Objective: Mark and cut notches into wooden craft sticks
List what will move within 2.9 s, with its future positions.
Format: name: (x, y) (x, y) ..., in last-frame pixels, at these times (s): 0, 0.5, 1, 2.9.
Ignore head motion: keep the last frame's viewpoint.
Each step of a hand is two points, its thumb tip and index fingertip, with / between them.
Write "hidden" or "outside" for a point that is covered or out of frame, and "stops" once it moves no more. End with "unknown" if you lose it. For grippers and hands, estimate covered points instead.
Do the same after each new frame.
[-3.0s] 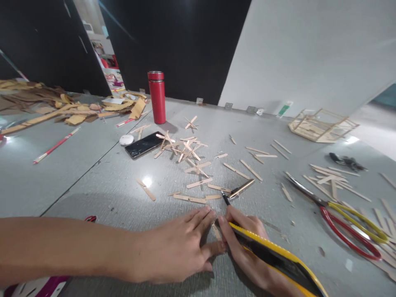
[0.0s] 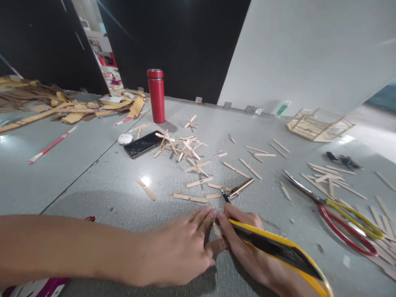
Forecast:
yellow and black utility knife: (277, 250) (278, 254) (281, 253) (285, 251)
right hand: (227, 226)/(214, 221) (221, 215)/(222, 236) (222, 214)/(229, 234) (225, 216)/(233, 236)

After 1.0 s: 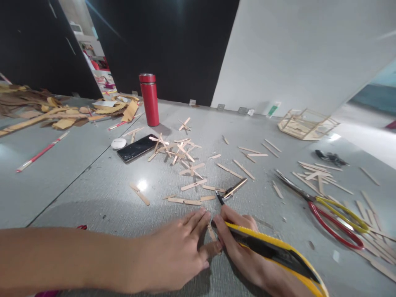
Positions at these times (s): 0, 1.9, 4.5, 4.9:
marked wooden craft stick: (213, 234) (212, 233) (208, 198) (208, 201)
yellow and black utility knife: (272, 252) (276, 249) (276, 239) (268, 236)
left hand: (204, 266)/(221, 237) (206, 260)/(223, 234) (203, 204)/(207, 208) (202, 209)/(210, 206)
right hand: (216, 216)/(223, 236) (218, 217)/(227, 237) (223, 211)/(224, 216) (224, 209)/(224, 217)

